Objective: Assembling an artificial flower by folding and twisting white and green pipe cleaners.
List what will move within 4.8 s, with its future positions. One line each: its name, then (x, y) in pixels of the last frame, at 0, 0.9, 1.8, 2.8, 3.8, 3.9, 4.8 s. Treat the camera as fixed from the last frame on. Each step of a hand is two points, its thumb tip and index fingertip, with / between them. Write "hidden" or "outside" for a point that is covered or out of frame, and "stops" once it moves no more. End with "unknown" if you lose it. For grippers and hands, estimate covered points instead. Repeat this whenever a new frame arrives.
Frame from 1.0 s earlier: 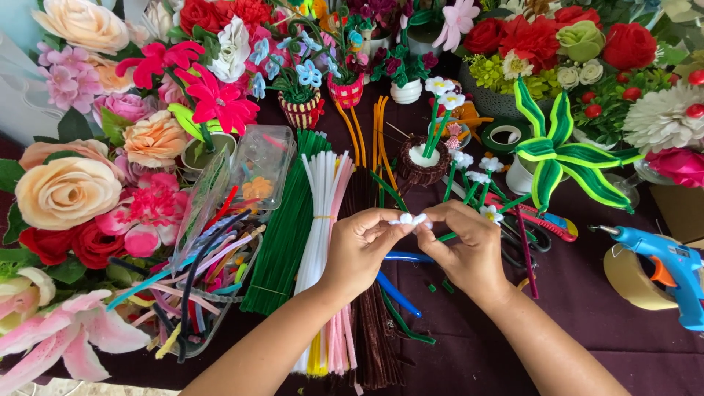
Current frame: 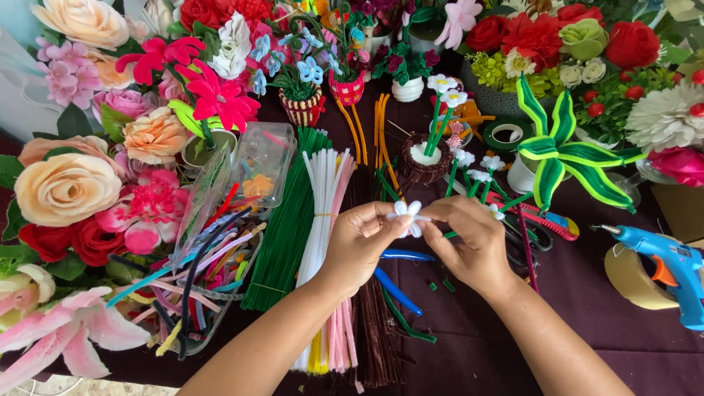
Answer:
white pipe cleaner flower: (408, 218) (411, 228) (413, 226) (403, 207) (401, 204) (402, 204) (407, 206)
left hand: (413, 218)/(411, 215) (410, 230)/(410, 228) (414, 227)/(415, 218) (400, 211)/(402, 208) stops
right hand: (418, 220)/(416, 216) (432, 225)/(425, 227) (423, 228)/(421, 227) (415, 212)/(413, 216) (406, 215)/(408, 217) (411, 215)/(411, 218) (416, 212)/(420, 202)

